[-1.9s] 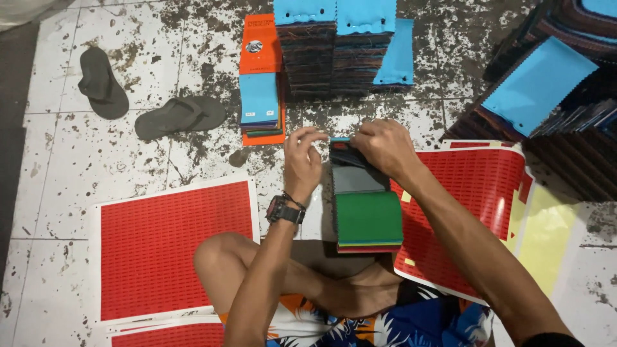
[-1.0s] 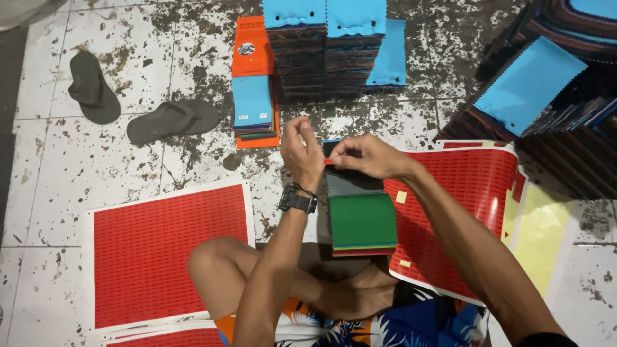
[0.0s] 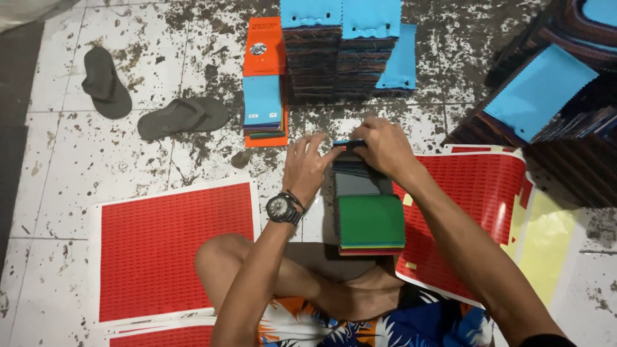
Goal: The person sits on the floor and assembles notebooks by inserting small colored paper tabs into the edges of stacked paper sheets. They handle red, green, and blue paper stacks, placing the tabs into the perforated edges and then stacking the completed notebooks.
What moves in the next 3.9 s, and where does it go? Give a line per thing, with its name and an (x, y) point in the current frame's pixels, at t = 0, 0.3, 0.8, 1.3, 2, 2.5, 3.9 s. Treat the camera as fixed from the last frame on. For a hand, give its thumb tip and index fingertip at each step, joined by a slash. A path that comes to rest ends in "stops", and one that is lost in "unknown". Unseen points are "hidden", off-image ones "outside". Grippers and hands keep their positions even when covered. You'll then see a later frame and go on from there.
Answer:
small red sticker: hidden hidden (329, 173) (337, 159) (339, 149) (341, 149) hidden
left hand: (326, 155)/(338, 150) (305, 150)/(317, 137) (325, 119)/(340, 115) (311, 115)/(315, 112) (317, 153)/(328, 147) (324, 154)/(337, 151) (328, 177)/(338, 153)
right hand: (359, 151)/(356, 137) (353, 145)/(359, 148) (345, 164)/(339, 160) (344, 162)/(341, 161) (349, 155)/(345, 153) (359, 150)/(356, 138) (368, 174)/(336, 144)

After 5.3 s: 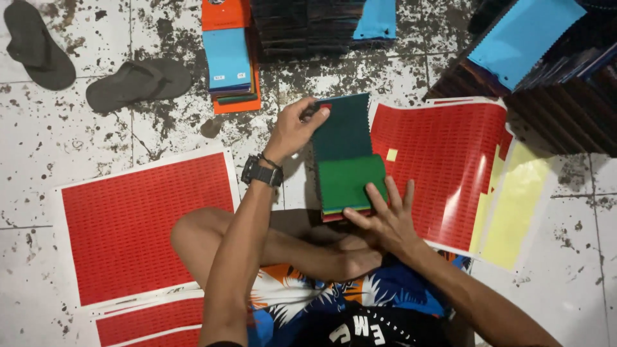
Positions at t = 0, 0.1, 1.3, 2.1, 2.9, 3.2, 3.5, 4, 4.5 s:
fabric swatch book with blue cover: (348, 159) (347, 159) (347, 158) (348, 160) (354, 170) (348, 149) (343, 140) (343, 141) (342, 150)
left hand: (328, 111)/(325, 110) (326, 109)/(324, 108) (334, 157)/(341, 120) (336, 162)/(341, 117) (338, 165)/(351, 137) (312, 122)/(330, 96) (300, 116)/(307, 75) (325, 93)/(309, 77) (311, 108)/(302, 78)
right hand: (357, 215)/(341, 212) (362, 212)/(342, 210) (369, 237)/(389, 218) (380, 218)/(372, 214) (375, 179)/(369, 194) (383, 123)/(364, 135) (399, 93)/(360, 102) (359, 117)/(380, 86) (352, 169)/(362, 143)

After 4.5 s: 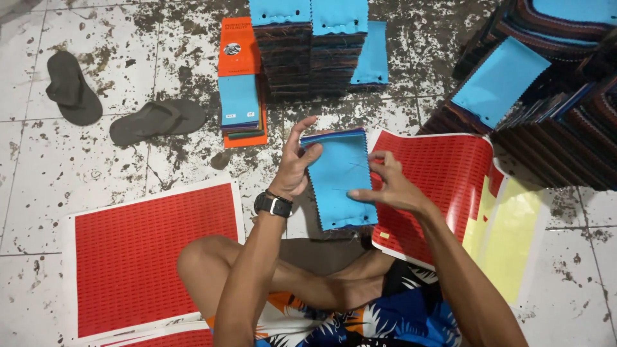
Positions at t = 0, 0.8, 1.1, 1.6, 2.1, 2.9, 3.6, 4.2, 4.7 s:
fabric swatch book with blue cover: (342, 180) (348, 151) (359, 31) outside outside outside outside outside (344, 19)
left hand: (314, 143)/(306, 117) (329, 103)/(315, 86) outside outside outside outside (327, 25)/outside outside (256, 76)/(253, 76)
right hand: (352, 198)/(361, 174) (356, 148)/(361, 137) (377, 32)/(378, 26) outside outside outside outside outside (430, 70)/(432, 50)

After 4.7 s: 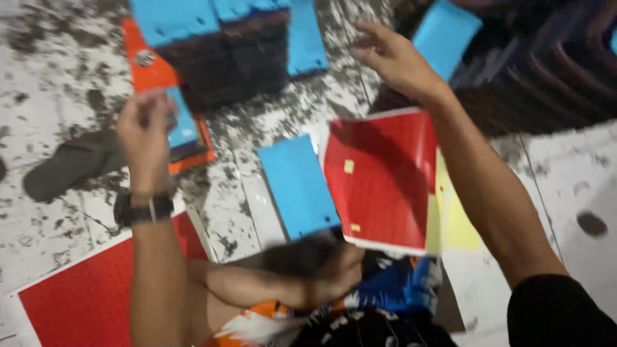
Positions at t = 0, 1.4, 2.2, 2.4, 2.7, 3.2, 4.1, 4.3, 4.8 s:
mostly red sticker sheet: (384, 180) (383, 173) (399, 188) (400, 182) (404, 178) (402, 177) (445, 192) (433, 195) (355, 190)
mostly peeled yellow sticker sheet: (461, 212) (461, 212) (479, 236) (480, 242) (473, 249) (452, 265) hidden hidden (465, 213)
left hand: (164, 95)/(162, 94) (377, 247)/(382, 242) (372, 260)/(410, 237) (376, 245)/(408, 232) (392, 233)/(412, 225) (372, 220)/(411, 210) (369, 256)/(401, 242) (363, 261)/(400, 245) (376, 262)/(373, 248)
right hand: (357, 50)/(356, 25) (411, 252)/(419, 234) (443, 283)/(441, 284) (438, 285)/(438, 287) (432, 288)/(434, 280) (473, 314)/(459, 300) unknown

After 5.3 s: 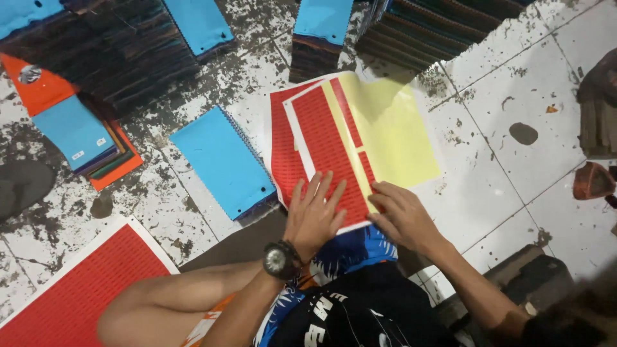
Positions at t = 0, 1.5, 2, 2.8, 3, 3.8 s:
mostly peeled yellow sticker sheet: (364, 147) (366, 134) (365, 136) (365, 137) stops
left hand: (344, 210)/(344, 186) (379, 213)/(382, 193) (375, 209)/(382, 195) (376, 202)/(382, 176) (373, 203)/(394, 182) (352, 192)/(365, 164)
right hand: (368, 216)/(369, 199) (389, 208)/(394, 204) (372, 209)/(383, 201) (373, 207)/(382, 201) (374, 207)/(383, 204) (368, 202)/(382, 193)

